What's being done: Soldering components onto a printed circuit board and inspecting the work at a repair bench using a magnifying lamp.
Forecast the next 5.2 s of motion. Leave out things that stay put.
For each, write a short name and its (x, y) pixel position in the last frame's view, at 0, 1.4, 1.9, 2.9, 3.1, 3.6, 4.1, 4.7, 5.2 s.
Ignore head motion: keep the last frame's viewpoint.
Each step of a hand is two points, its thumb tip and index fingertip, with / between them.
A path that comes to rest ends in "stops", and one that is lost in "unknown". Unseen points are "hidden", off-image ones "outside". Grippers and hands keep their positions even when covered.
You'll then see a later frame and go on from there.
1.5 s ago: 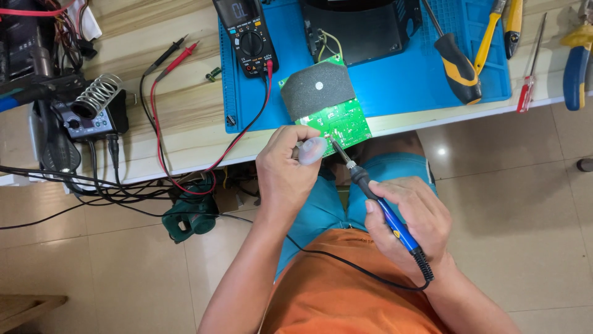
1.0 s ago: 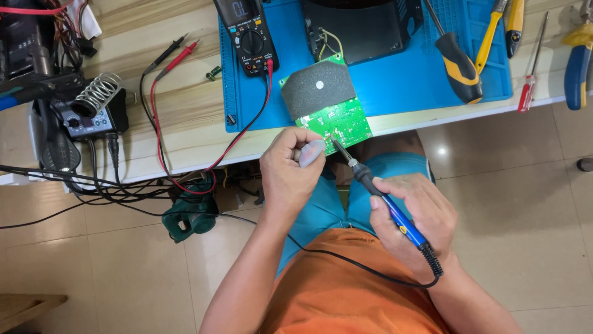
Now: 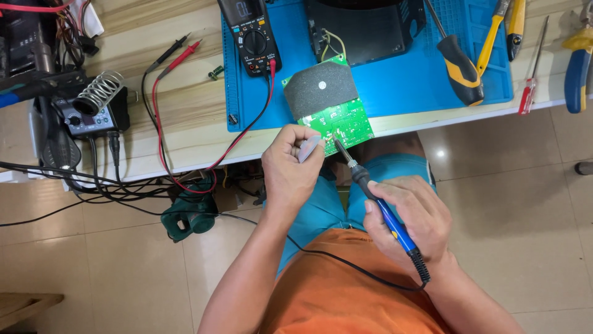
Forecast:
blue soldering iron: (379, 201) (383, 199) (380, 201) (407, 194) (396, 198) (352, 210) (254, 236) (26, 196) (42, 169)
desoldering wick spool: (309, 148) (303, 148) (308, 148) (170, 121) (181, 113) (191, 106) stops
left hand: (315, 147)/(317, 140) (313, 144)/(313, 135) (315, 146)/(316, 137) (185, 110)/(180, 106) (192, 111)/(168, 95) (281, 232)/(284, 225) (239, 300)/(236, 280) (26, 249)/(17, 242) (21, 208)/(12, 198)
right hand: (369, 198)/(368, 188) (372, 199)/(375, 188) (369, 199)/(371, 189) (392, 210)/(410, 190) (383, 219)/(400, 196) (341, 233)/(336, 217) (293, 276)/(265, 260) (372, 226)/(366, 214) (367, 227)/(362, 216)

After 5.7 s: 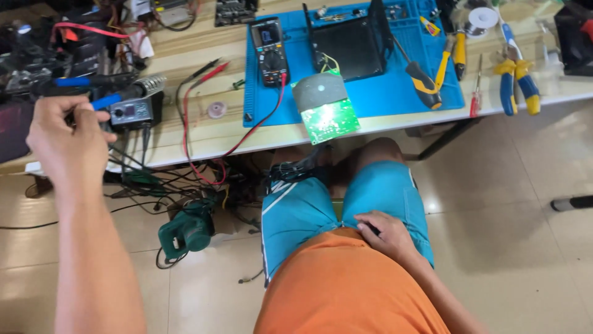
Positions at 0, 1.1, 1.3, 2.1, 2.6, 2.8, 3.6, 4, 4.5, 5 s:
blue soldering iron: (116, 97) (127, 102) stops
small black capacitor: (248, 117) (248, 117) (248, 117) (248, 117) (248, 117) (248, 117) (248, 117) (248, 121) (243, 121) (330, 178)
left hand: (79, 106)/(88, 105) (318, 141)/(298, 121) (318, 140)/(303, 124) (317, 147)/(302, 126) (322, 155)/(300, 127) (319, 153)/(297, 125) (243, 118)/(251, 106) (250, 121)/(251, 117) (246, 123)/(250, 114) (327, 181)/(323, 173)
right hand: (360, 225)/(355, 218) (361, 139)/(367, 122) (352, 131)/(362, 109) (349, 137)/(360, 115) (349, 138)/(359, 117) (346, 140)/(357, 117) (349, 148)/(365, 115) (347, 147)/(364, 117) (346, 146)/(362, 117) (342, 182)/(345, 158)

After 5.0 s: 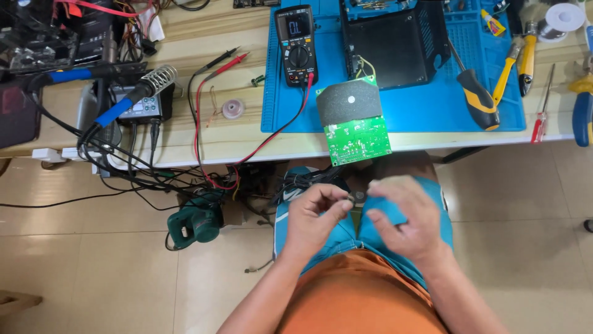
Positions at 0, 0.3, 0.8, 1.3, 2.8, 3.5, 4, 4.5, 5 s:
small black capacitor: (351, 199) (346, 204) (352, 213) (392, 181) (399, 128) (400, 127) (401, 126) (404, 127) (401, 138)
left hand: (347, 202)/(343, 192) (347, 208)/(340, 202) (343, 210)/(341, 219) (345, 209)/(343, 211) (338, 164)/(333, 159) (337, 164)/(333, 158) (338, 165)/(332, 159) (338, 166)/(331, 159) (339, 164)/(322, 141)
right hand: (366, 212)/(372, 184) (349, 214)/(345, 203) (347, 218)/(346, 208) (388, 179)/(388, 175) (392, 127)/(397, 122) (393, 126)/(396, 121) (394, 126)/(396, 119) (397, 123)/(396, 120) (402, 135)/(397, 132)

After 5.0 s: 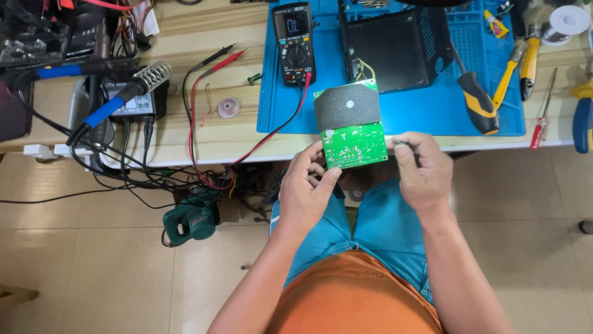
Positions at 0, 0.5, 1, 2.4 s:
green circuit board with foam pad: (351, 125) (352, 123) (351, 107) (334, 94)
black metal enclosure: (391, 51) (391, 51) (391, 51) (405, 82)
left hand: (336, 170)/(319, 145) (336, 166)/(322, 143) (328, 150)/(320, 128) (354, 119)/(308, 97)
right hand: (401, 142)/(396, 138) (395, 142)/(393, 134) (397, 138)/(398, 127) (439, 80)/(462, 75)

